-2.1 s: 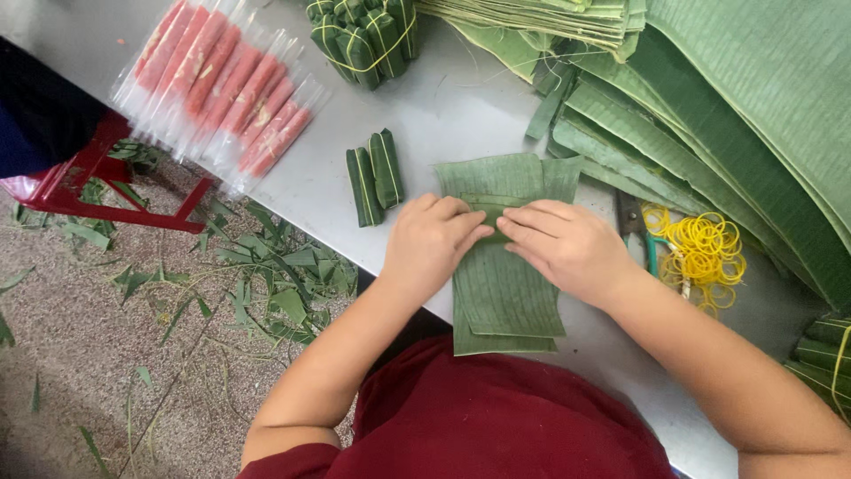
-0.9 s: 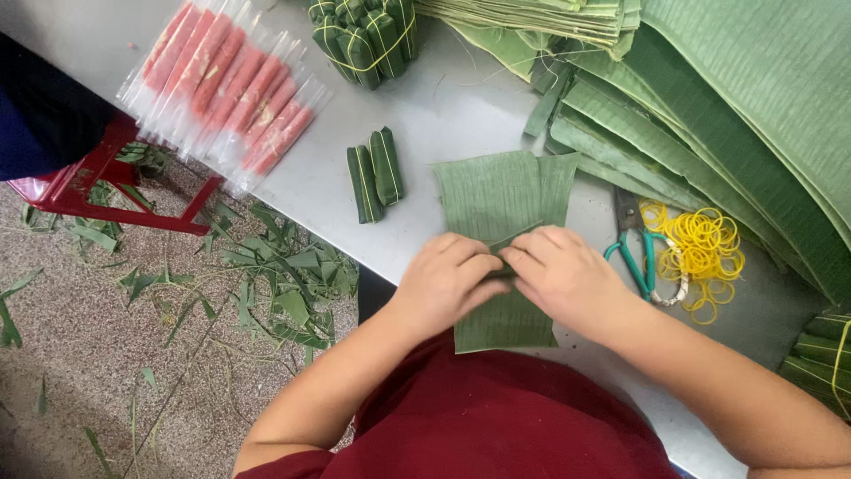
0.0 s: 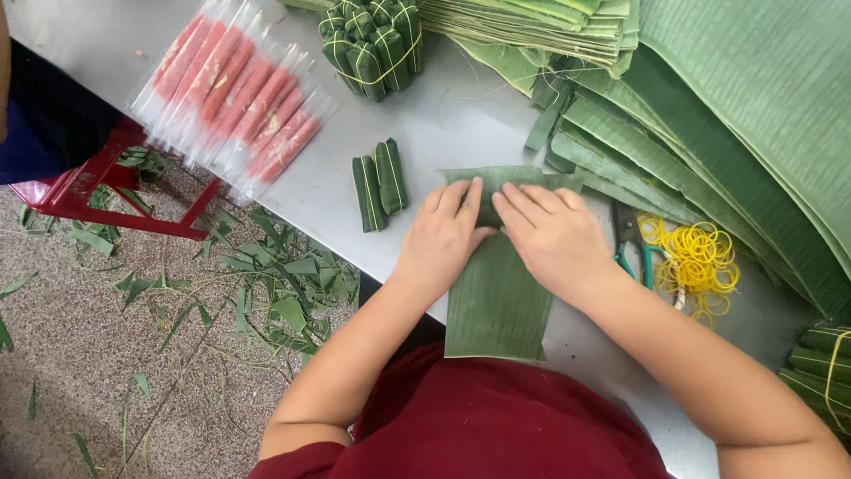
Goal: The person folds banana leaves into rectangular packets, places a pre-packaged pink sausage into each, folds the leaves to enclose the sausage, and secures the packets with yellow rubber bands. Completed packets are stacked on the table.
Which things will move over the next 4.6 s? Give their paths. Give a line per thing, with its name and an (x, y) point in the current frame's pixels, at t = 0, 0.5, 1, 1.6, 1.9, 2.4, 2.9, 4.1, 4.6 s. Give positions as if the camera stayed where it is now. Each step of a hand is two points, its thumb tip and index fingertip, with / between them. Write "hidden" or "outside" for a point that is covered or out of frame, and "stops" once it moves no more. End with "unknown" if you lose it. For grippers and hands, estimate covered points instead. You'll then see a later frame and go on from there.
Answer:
rolled banana leaf packet: (492, 205) (504, 271) (506, 287) (508, 323) (518, 318) (532, 312) (549, 317) (489, 279) (399, 219)
yellow rubber band: hidden hidden hidden hidden hidden (544, 269) (562, 285) (495, 285) (471, 284)
left hand: (484, 234)/(477, 184) (502, 285)/(504, 244) (513, 314)/(506, 229) (506, 335)/(521, 274) (499, 318)/(540, 283) (512, 348)/(539, 265) (546, 347)/(545, 274) (498, 332)/(476, 235) (431, 262)/(408, 191)
right hand: (508, 229)/(498, 197) (523, 261)/(498, 219) (511, 338)/(501, 271) (504, 350)/(499, 298) (503, 335)/(502, 313) (545, 283)/(528, 273) (573, 286)/(551, 270) (527, 334)/(526, 333) (539, 344)/(518, 346)

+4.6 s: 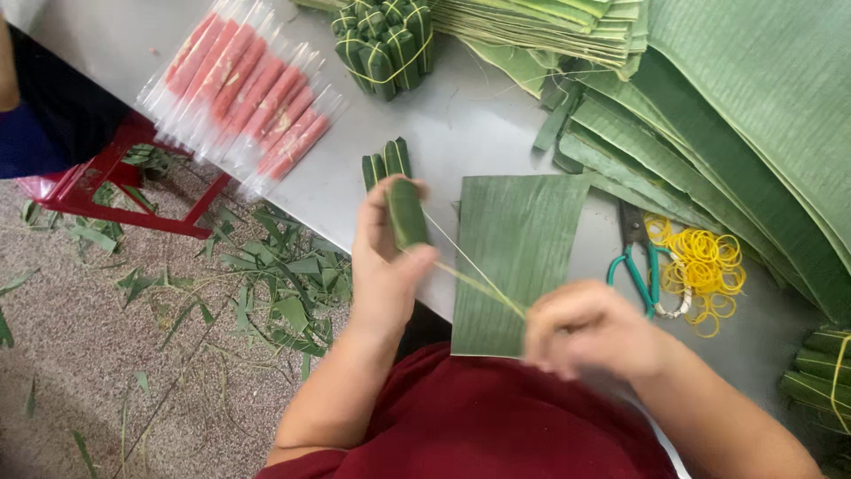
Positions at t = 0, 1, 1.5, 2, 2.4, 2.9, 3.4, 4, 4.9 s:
rolled banana leaf packet: (407, 217) (461, 304) (347, 191) stops
yellow rubber band: (479, 282) (486, 302) (346, 187) (347, 190) stops
bunch of light green banana leaf pieces: hidden hidden hidden (403, 3) (507, 159) (471, 222) (358, 248) (410, 238) (188, 226)
left hand: (439, 260)/(415, 190) (464, 367)/(469, 239) (375, 228)/(332, 178) (301, 183)/(376, 152) (424, 189)/(432, 171) (395, 220)/(405, 199) (192, 231)/(223, 206) (383, 275)/(395, 227) (159, 207)/(167, 165)
right hand: (545, 343)/(523, 346) (499, 253)/(483, 274) unknown

